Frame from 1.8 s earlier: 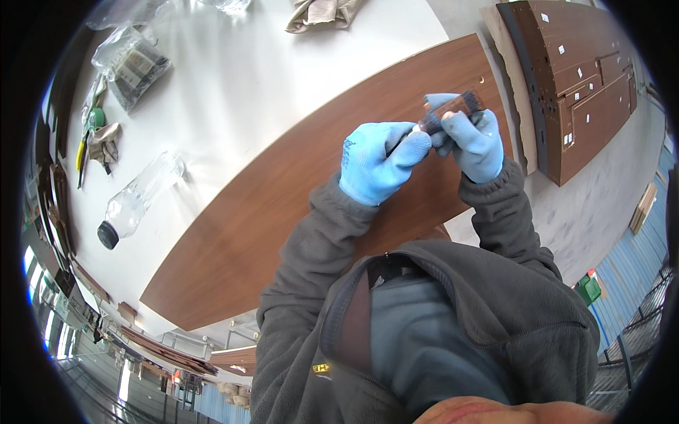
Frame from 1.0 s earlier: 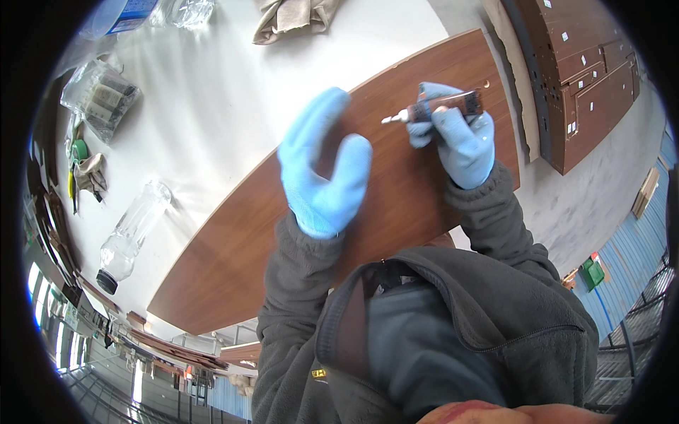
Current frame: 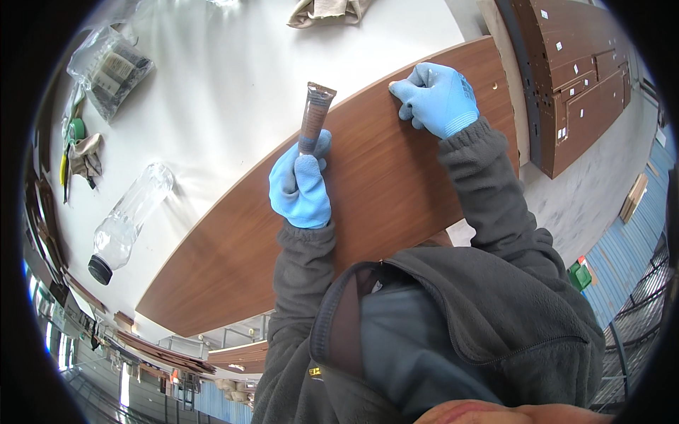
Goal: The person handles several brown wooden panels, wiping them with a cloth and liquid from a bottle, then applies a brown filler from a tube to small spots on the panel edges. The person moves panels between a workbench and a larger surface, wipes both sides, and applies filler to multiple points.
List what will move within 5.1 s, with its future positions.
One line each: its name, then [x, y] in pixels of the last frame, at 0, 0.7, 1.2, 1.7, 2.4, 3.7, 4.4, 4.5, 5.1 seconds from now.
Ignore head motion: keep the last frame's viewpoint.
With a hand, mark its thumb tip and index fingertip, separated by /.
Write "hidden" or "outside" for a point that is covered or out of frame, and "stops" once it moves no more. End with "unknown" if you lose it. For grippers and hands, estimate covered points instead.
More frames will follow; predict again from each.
brown filler tube: [314, 120] [284, 122] [423, 124] [420, 124] [472, 84] stops
left hand: [301, 155]/[311, 140] [278, 161]/[300, 143] [386, 164]/[385, 151] [376, 153]/[382, 149] [373, 146]/[385, 140] [375, 154]/[386, 143] stops
right hand: [395, 86]/[404, 101] [437, 25]/[426, 5] [409, 128]/[394, 112] [407, 123]/[390, 111] [448, 77]/[453, 60] [448, 80]/[459, 53] [439, 84]/[446, 60] [440, 83]/[447, 60] [443, 82]/[453, 57]

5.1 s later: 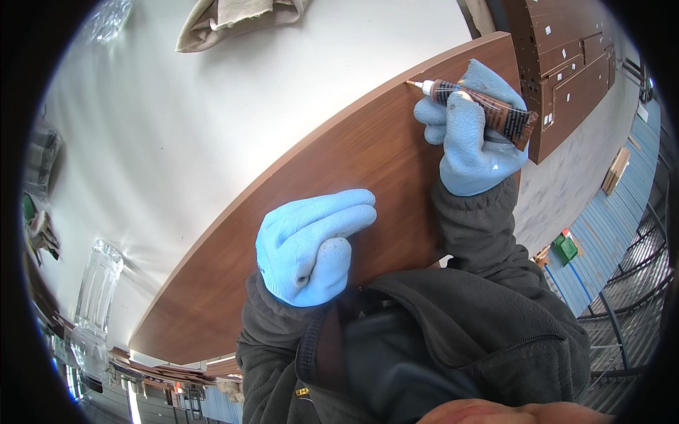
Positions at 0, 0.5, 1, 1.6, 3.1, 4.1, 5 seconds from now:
brown filler tube: [484, 108] [489, 107] [496, 103] [497, 102] [352, 179] [492, 410] [500, 398]
left hand: [344, 232]/[360, 212] [344, 231]/[358, 214] [340, 235]/[359, 212] [342, 234]/[358, 212] [364, 294]/[368, 265] [421, 402]/[413, 389] [429, 392]/[432, 403]
right hand: [446, 105]/[462, 65] [469, 103]/[465, 74] [467, 92]/[468, 71] [470, 93]/[483, 65] [318, 185]/[321, 138] [472, 418]/[480, 398] [481, 417]/[477, 400]

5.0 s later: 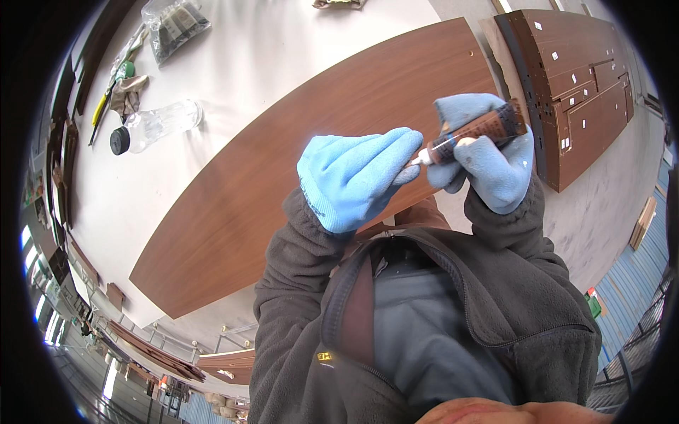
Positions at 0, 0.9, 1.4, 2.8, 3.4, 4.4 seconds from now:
brown filler tube: [474, 134] [422, 81] [418, 68] [456, 25] [423, 35] [450, 27]
small white tube cap: [412, 163] [412, 127] [412, 112] [486, 25] [452, 29] [477, 29]
left hand: [415, 165]/[412, 136] [401, 128]/[396, 111] [407, 118]/[396, 92] [328, 78]/[316, 63] stops
right hand: [458, 135]/[441, 108] [408, 117]/[403, 92] [409, 76]/[417, 59] [457, 23]/[456, 19] [423, 32]/[422, 30] [445, 26]/[445, 23]

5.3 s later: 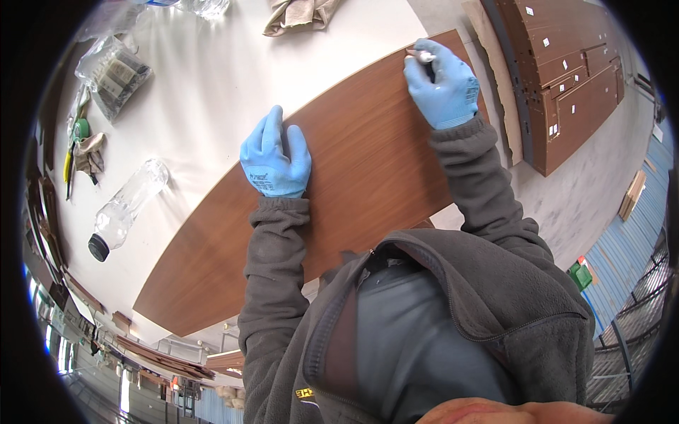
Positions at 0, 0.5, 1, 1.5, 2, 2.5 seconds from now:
brown filler tube: [419, 55] [412, 66] [401, 59] [405, 53] [406, 59] [413, 60]
small white tube cap: [431, 57] [428, 73] [442, 55] [444, 43] [443, 48] [451, 48]
right hand: [409, 57]/[413, 43] [396, 67]/[400, 54] [397, 60]/[396, 53] [412, 48]/[405, 50] [410, 55]/[405, 51] [414, 55]/[408, 59]

